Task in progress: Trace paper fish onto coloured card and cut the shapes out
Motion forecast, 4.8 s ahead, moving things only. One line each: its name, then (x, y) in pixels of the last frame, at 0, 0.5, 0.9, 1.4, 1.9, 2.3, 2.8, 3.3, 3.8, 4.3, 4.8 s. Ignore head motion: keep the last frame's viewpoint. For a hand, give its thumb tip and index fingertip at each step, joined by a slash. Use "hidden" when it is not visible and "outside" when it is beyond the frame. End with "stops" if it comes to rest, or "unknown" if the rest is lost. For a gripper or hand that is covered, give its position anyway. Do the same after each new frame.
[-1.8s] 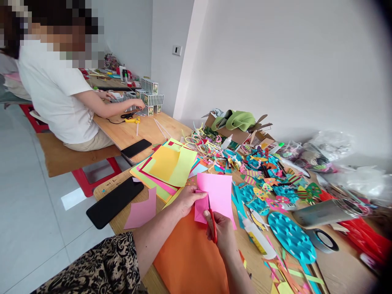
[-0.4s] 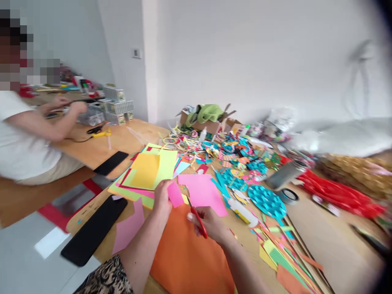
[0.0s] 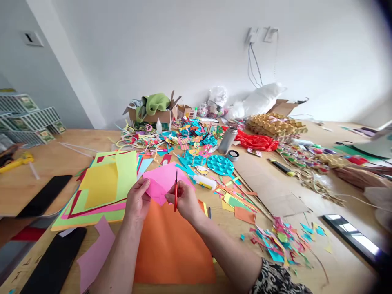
red-handled scissors: (176, 193) (256, 200) (257, 224) (258, 234) (258, 258) (263, 249) (240, 245) (244, 242) (245, 241) (246, 223) (242, 227)
small pink card rectangle: (157, 193) (240, 212) (247, 227) (247, 227) (247, 227) (247, 227) (225, 225) (226, 232) (237, 258) stops
small orange card piece: (244, 215) (244, 215) (244, 215) (244, 215) (244, 215) (244, 215) (244, 215) (244, 215) (244, 215) (235, 226) (239, 239)
left hand: (151, 182)/(148, 181) (152, 181)/(151, 180) (157, 183)/(156, 182) (159, 184)/(158, 183) (160, 186)/(159, 183) (161, 185)/(159, 184) (158, 184)/(158, 184) (156, 182)/(156, 184) (157, 183)/(156, 184) (156, 182)/(156, 183) (169, 187)/(171, 186)
right hand: (163, 195)/(171, 194) (250, 209)/(253, 210) (256, 226)/(255, 229) (254, 227)/(255, 233) (267, 263)/(254, 257) (264, 246)/(260, 247) (240, 244)/(235, 240) (244, 238)/(238, 233) (244, 238)/(241, 236) (245, 221)/(240, 216) (242, 225)/(237, 220)

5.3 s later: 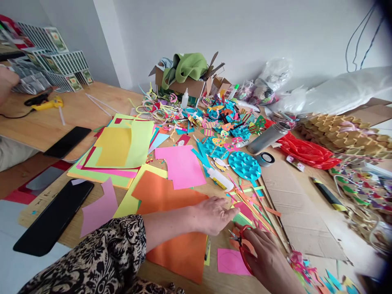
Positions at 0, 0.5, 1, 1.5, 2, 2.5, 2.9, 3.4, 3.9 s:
red-handled scissors: (244, 244) (246, 241) (242, 251) (253, 236) (262, 247) (256, 241) (249, 271) (247, 260) (268, 275)
small green card piece: (241, 220) (237, 231) (236, 242) (241, 244) stops
small crimson card piece: (245, 211) (245, 211) (245, 211) (245, 211) (252, 223) (255, 224) (255, 228) stops
left hand: (221, 222)/(238, 210) (222, 220)/(239, 205) (224, 223)/(239, 212) (230, 228)/(232, 223) (230, 226)/(231, 223) (230, 226)/(231, 222) (214, 200)/(223, 201) (169, 204)/(181, 200) (161, 223)/(172, 218)
right hand: (246, 245)/(240, 244) (250, 241)/(241, 234) (246, 248)/(238, 242) (253, 232)/(250, 230) (262, 243)/(256, 237) (259, 240)/(252, 235) (247, 275)/(249, 259) (251, 269)/(248, 253) (272, 284)/(267, 280)

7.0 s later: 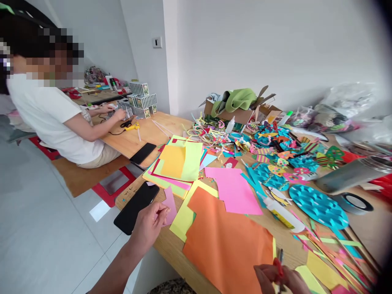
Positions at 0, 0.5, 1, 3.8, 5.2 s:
large bright pink card sheet: (235, 189) (235, 189) (235, 189) (235, 189) (239, 168)
left hand: (168, 208)/(166, 218) (160, 219)/(157, 231) (179, 233)/(183, 224) (200, 239)/(209, 224) (198, 219)/(201, 205)

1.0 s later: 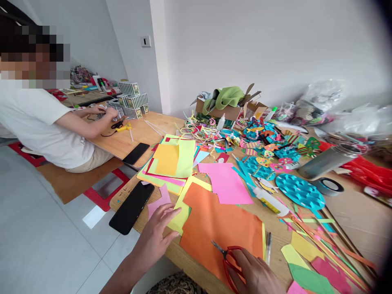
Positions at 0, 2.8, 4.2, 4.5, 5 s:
large bright pink card sheet: (227, 182) (227, 182) (230, 161) (227, 180) (223, 209)
left hand: (175, 227)/(179, 218) (195, 230)/(203, 215) (193, 212)/(196, 199) (197, 203)/(190, 183) (183, 193)/(187, 186)

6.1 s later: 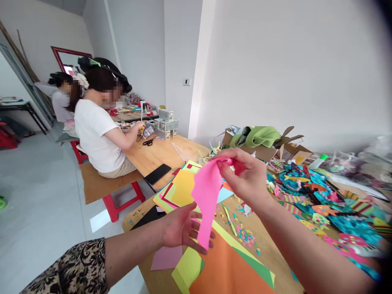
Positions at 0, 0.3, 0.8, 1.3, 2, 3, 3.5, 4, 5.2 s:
large bright pink card sheet: (208, 192) (184, 163) (203, 178) (190, 160) (196, 192) (180, 183) (177, 181) (177, 181) hidden
stack of coloured card sheets: (182, 188) (182, 188) (182, 188) (182, 188) (182, 188) (192, 184) (193, 184) (193, 184) (191, 178)
left hand: (197, 202)/(205, 219) (177, 166)/(179, 163) (182, 170)/(183, 181) unknown
right hand: (221, 165)/(215, 162) (211, 156)/(201, 154) (209, 159)/(202, 157) (210, 155)/(201, 154) (218, 196)/(208, 185) (207, 185)/(206, 186) (207, 191)/(208, 192) (205, 191)/(205, 193) (194, 211)/(193, 201)

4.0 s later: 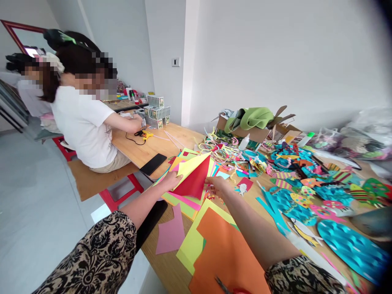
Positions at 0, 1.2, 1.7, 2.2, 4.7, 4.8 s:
large bright pink card sheet: (175, 170) hidden hidden hidden (189, 180) (188, 180)
left hand: (184, 177)/(182, 175) (182, 173)/(180, 178) (182, 170)/(180, 175) (186, 175)/(183, 175) (192, 182)/(189, 185) (193, 183)/(191, 186)
right hand: (203, 176)/(203, 178) (193, 196)/(192, 187) (191, 196)/(190, 191) (198, 186)/(200, 184) (242, 169)/(244, 166) (248, 164)/(249, 163)

